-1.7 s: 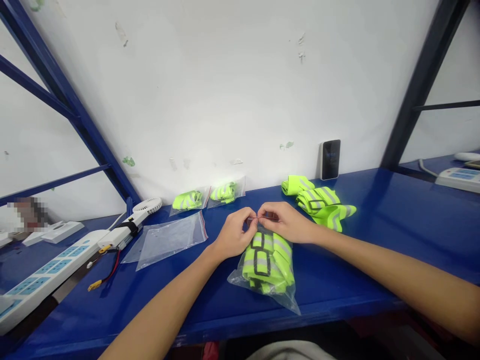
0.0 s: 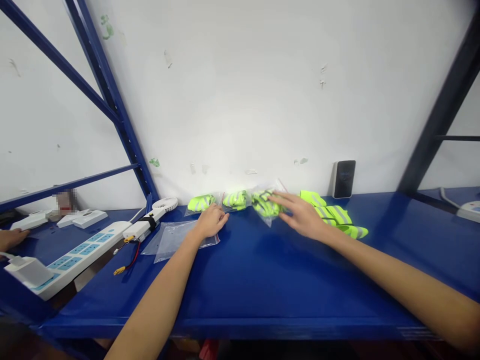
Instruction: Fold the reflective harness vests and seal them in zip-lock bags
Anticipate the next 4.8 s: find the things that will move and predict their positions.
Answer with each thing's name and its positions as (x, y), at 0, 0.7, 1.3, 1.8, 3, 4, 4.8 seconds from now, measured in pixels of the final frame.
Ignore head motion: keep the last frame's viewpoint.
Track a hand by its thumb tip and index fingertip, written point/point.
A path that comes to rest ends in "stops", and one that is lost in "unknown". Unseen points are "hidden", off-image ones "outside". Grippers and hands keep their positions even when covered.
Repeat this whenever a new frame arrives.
neon reflective harness vest: (337, 219) (337, 219) (328, 239) (293, 249) (279, 254) (279, 258) (288, 268)
left hand: (230, 214)/(222, 226) (256, 223)/(246, 234) (253, 223)/(245, 231) (281, 257)/(287, 239) (260, 216)/(258, 209) (265, 221)/(269, 214) (265, 219)/(262, 217)
right hand: (282, 212)/(268, 197) (307, 184)/(301, 179) (315, 222)/(311, 218) (286, 230)/(284, 228) (290, 231)/(283, 209) (283, 209)/(279, 199) (283, 225)/(277, 203)

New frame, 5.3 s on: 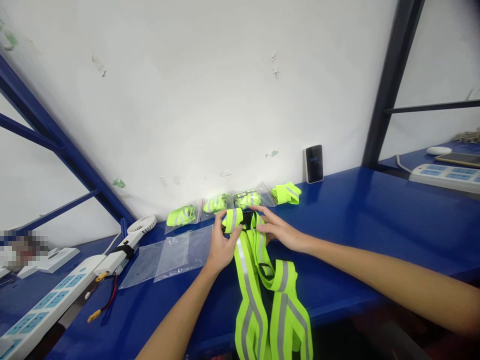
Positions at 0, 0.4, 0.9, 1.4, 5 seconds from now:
neon reflective harness vest: (265, 280) (265, 283) (266, 282) (269, 279) (273, 248)
left hand: (240, 225)/(230, 212) (239, 228)/(234, 214) (249, 232)/(243, 212) (228, 234)/(237, 215) unknown
right hand: (256, 225)/(249, 207) (254, 229)/(249, 221) (256, 225)/(253, 223) (259, 224)/(262, 225) (261, 165)/(261, 165)

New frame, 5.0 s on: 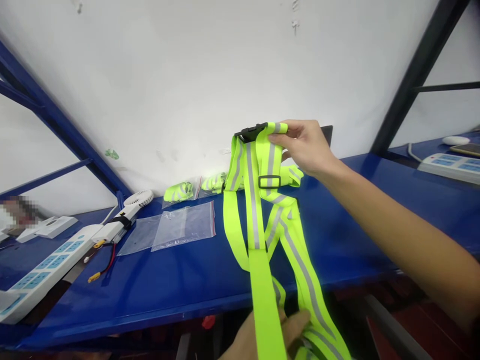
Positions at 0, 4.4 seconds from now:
neon reflective harness vest: (271, 225) (277, 272)
right hand: (267, 137)/(267, 137) (281, 204)/(293, 207)

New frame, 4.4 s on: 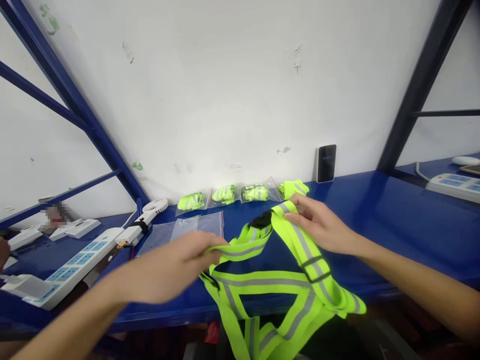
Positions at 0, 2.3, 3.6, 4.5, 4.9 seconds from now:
neon reflective harness vest: (281, 275) (281, 289) (280, 276) (282, 251) (276, 268)
left hand: (221, 256)/(229, 251) (226, 239)/(239, 231) (242, 220)/(235, 188) (255, 164)/(246, 149) (261, 209)/(258, 203)
right hand: (286, 217)/(296, 220) (266, 274)/(261, 290) (273, 196)/(265, 198) (279, 182)/(270, 143) (267, 206)/(264, 202)

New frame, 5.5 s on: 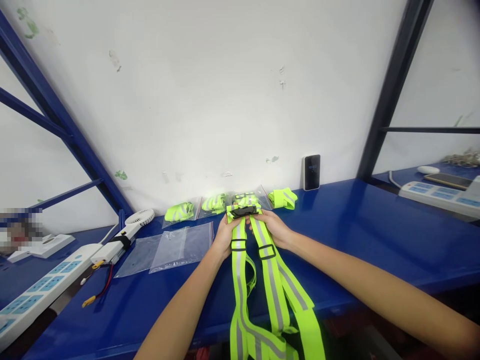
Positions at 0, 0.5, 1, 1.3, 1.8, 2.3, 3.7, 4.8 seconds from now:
neon reflective harness vest: (266, 280) (269, 279) (267, 278) (267, 281) (266, 281) (279, 279) (285, 281) (274, 290)
left hand: (246, 218)/(242, 210) (244, 215)/(245, 217) (249, 219)/(244, 215) (251, 222)/(245, 215) (247, 215)/(234, 207) (259, 227)/(258, 222) (277, 254)/(271, 254) (270, 252)/(257, 265)
right hand: (252, 217)/(251, 214) (252, 214)/(251, 215) (252, 218)/(250, 213) (251, 220)/(251, 213) (255, 213)/(255, 209) (260, 211)/(257, 192) (265, 202)/(266, 199) (268, 248)/(274, 238)

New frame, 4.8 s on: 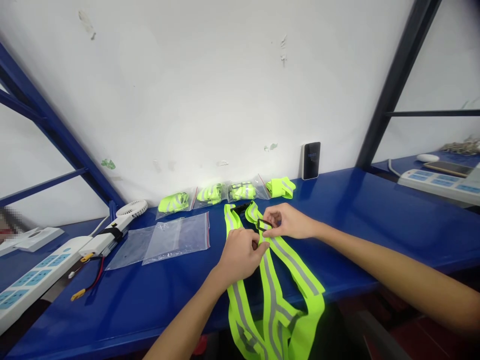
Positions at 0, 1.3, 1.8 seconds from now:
neon reflective harness vest: (270, 280) (266, 262) (266, 267)
left hand: (266, 241)/(252, 255) (236, 183)/(237, 178) (240, 210)/(241, 204)
right hand: (264, 238)/(271, 227) (247, 190)/(241, 188) (251, 205)/(248, 202)

